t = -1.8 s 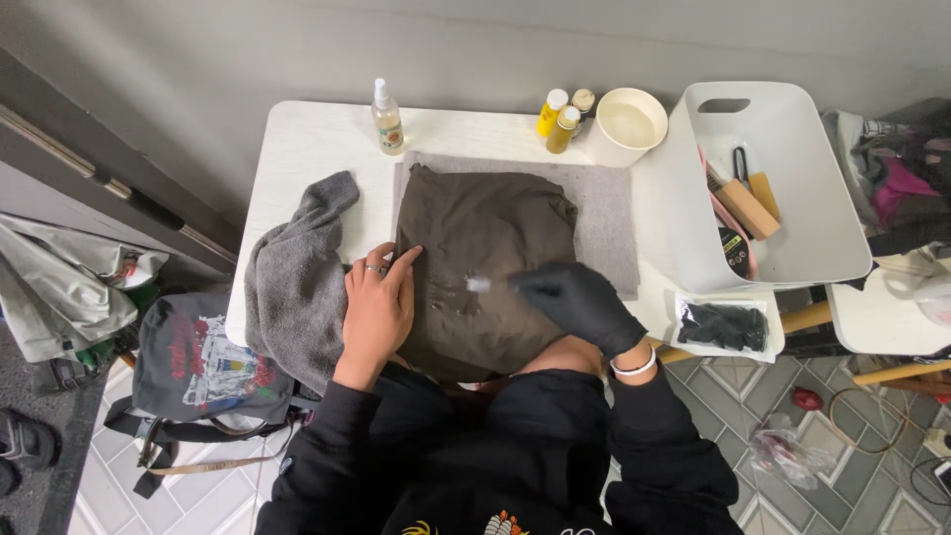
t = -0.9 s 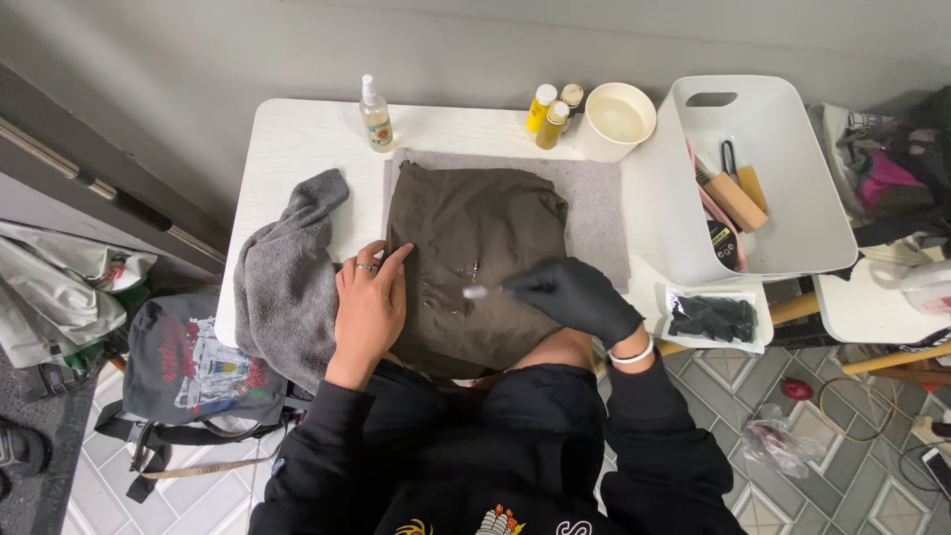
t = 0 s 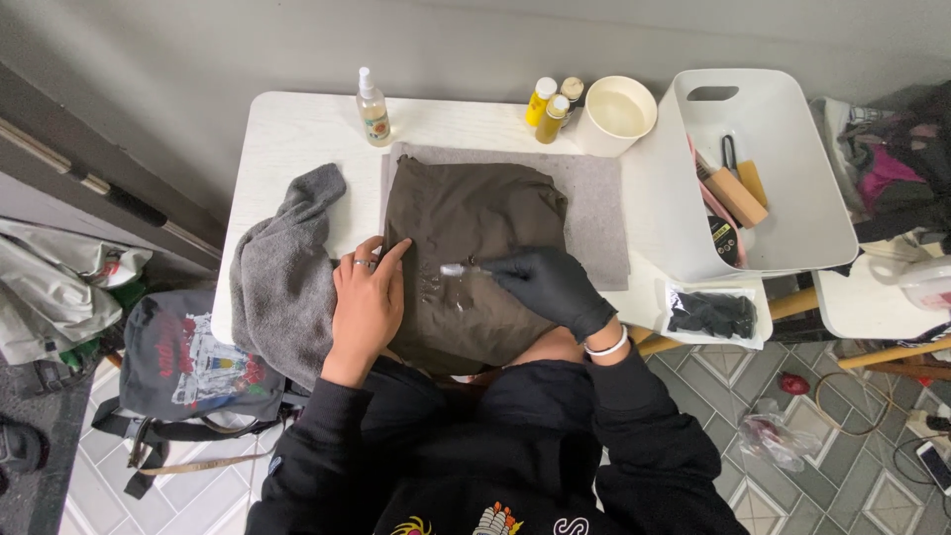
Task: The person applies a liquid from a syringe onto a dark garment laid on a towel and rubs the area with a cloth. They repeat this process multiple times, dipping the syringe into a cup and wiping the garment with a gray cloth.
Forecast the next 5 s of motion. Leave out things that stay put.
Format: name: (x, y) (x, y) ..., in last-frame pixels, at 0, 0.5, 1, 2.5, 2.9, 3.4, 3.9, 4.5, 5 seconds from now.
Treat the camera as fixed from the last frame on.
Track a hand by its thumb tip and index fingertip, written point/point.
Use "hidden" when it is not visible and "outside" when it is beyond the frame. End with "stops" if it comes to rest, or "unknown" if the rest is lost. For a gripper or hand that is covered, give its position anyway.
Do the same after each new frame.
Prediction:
small clear toothbrush: (470, 269) (447, 291) (445, 276) (498, 202) stops
gray fluffy cloth: (284, 275) (284, 275) (284, 275) (276, 281) (338, 287) (302, 285) (346, 299) (314, 298) (341, 285)
left hand: (397, 266)/(407, 245) (397, 267)/(408, 246) (392, 272)/(409, 248) (330, 203)/(327, 175) (463, 314)/(476, 278) (409, 294)/(416, 273) (465, 318)/(465, 310) (397, 256)/(403, 235) (437, 285)/(454, 256)
right hand: (492, 273)/(481, 264) (472, 291)/(459, 285) (465, 271)/(453, 267) (513, 217)/(510, 199) (513, 219)/(511, 198) (510, 214)/(514, 196) stops

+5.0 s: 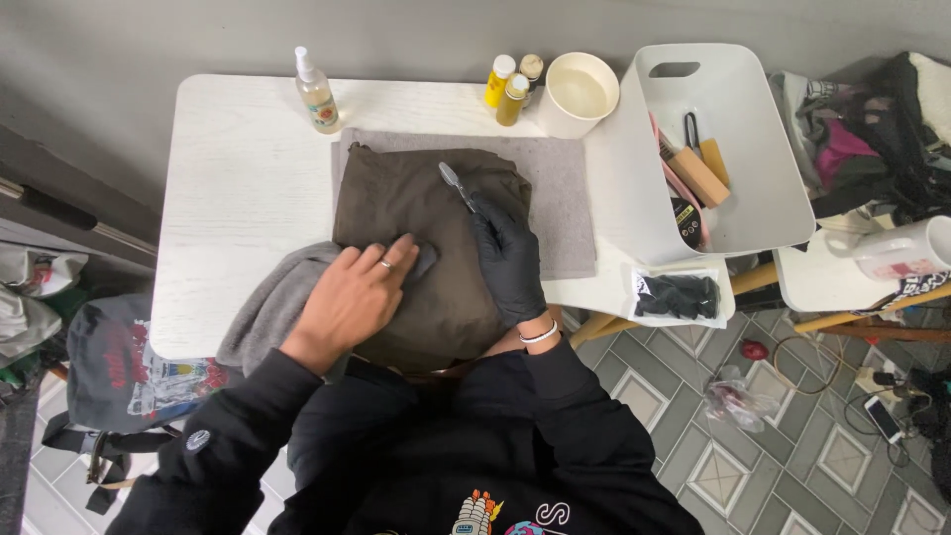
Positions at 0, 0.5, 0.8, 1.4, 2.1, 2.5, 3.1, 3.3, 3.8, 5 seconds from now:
small clear toothbrush: (459, 189) (460, 188) (457, 190) (461, 189) (466, 185) (492, 180) (568, 161) (590, 95) (574, 91) (479, 280)
gray fluffy cloth: (287, 294) (293, 294) (289, 296) (294, 310) (217, 302) (247, 291) stops
left hand: (396, 284)/(413, 253) (399, 273)/(414, 234) (404, 301)/(421, 274) (412, 300)/(430, 276) (305, 266)/(312, 246) (354, 247)/(343, 207) (454, 301)/(445, 238) (456, 302)/(445, 237) (452, 302)/(444, 238) (448, 307)/(443, 233)
right hand: (472, 206)/(479, 185) (474, 205)/(477, 185) (472, 206)/(476, 185) (468, 207)/(479, 190) (476, 211)/(484, 187) (504, 217)/(500, 191) (569, 175)/(570, 157) (604, 111)/(602, 105) (593, 100)/(591, 100) (497, 308)/(493, 281)

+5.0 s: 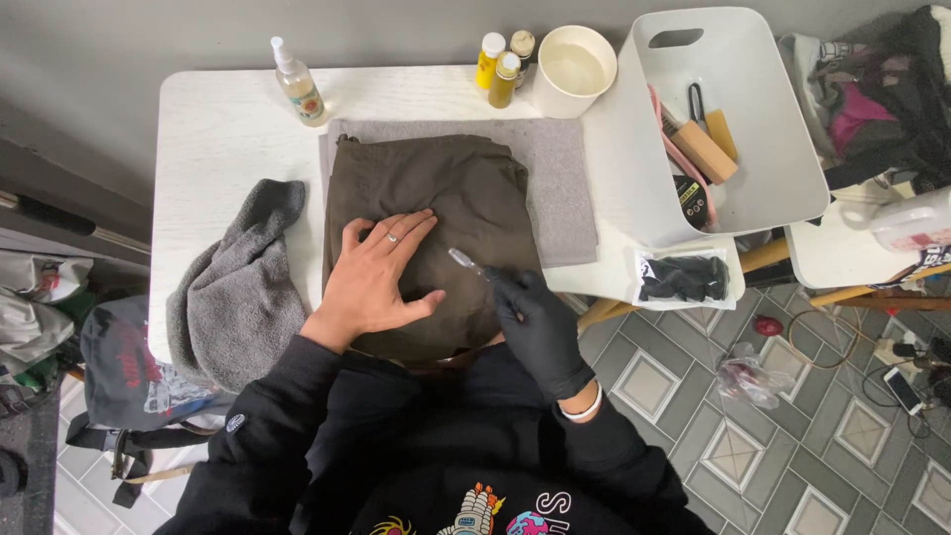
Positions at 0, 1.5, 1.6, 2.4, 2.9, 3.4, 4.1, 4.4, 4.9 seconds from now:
small clear toothbrush: (475, 269) (454, 272) (468, 259) (462, 258) (450, 279) (465, 277) (462, 289) (463, 298) (459, 310)
left hand: (444, 299)/(435, 223) (402, 259)/(437, 228) (403, 261)/(435, 227) (408, 261)/(427, 202) (404, 259)/(437, 226) stops
right hand: (495, 297)/(490, 270) (483, 289)/(481, 259) (485, 290)/(476, 258) (476, 282)/(471, 253) (464, 303)/(468, 274) (474, 309)/(476, 284) (486, 310)/(483, 290) (482, 331)/(475, 304) (484, 335)/(485, 301)

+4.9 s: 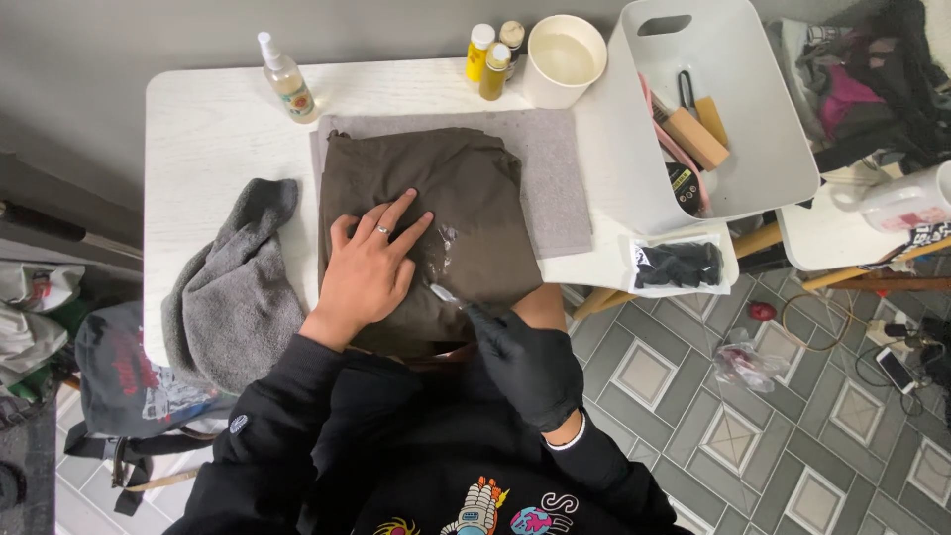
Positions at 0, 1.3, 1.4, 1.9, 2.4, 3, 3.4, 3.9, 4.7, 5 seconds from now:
small clear toothbrush: (456, 302) (468, 293) (484, 281) (481, 285) (484, 296) (458, 287) (474, 278) (465, 295) (456, 262) (460, 264)
left hand: (399, 254)/(430, 219) (445, 316)/(423, 217) (443, 316)/(423, 218) (440, 322)/(422, 218) (437, 325)/(420, 219) (437, 322)/(421, 219) (436, 324)/(425, 220) (431, 297)/(428, 220) stops
right hand: (482, 326)/(481, 292) (487, 323)/(483, 291) (504, 316)/(499, 286) (504, 322)/(491, 293) (510, 328)/(498, 301) (483, 314)/(475, 278) (495, 308)/(486, 280) (490, 325)/(475, 299) (472, 291)/(466, 262) (482, 296)/(473, 264)

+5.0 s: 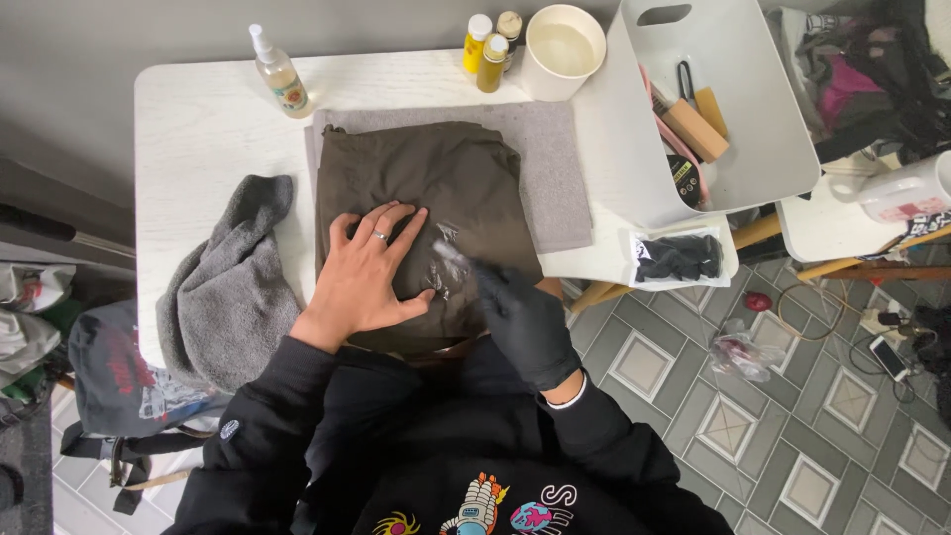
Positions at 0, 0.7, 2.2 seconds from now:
small clear toothbrush: (459, 260) (468, 297) (479, 306)
right hand: (482, 292)/(472, 260) (491, 329)/(481, 300) (509, 330)/(493, 308)

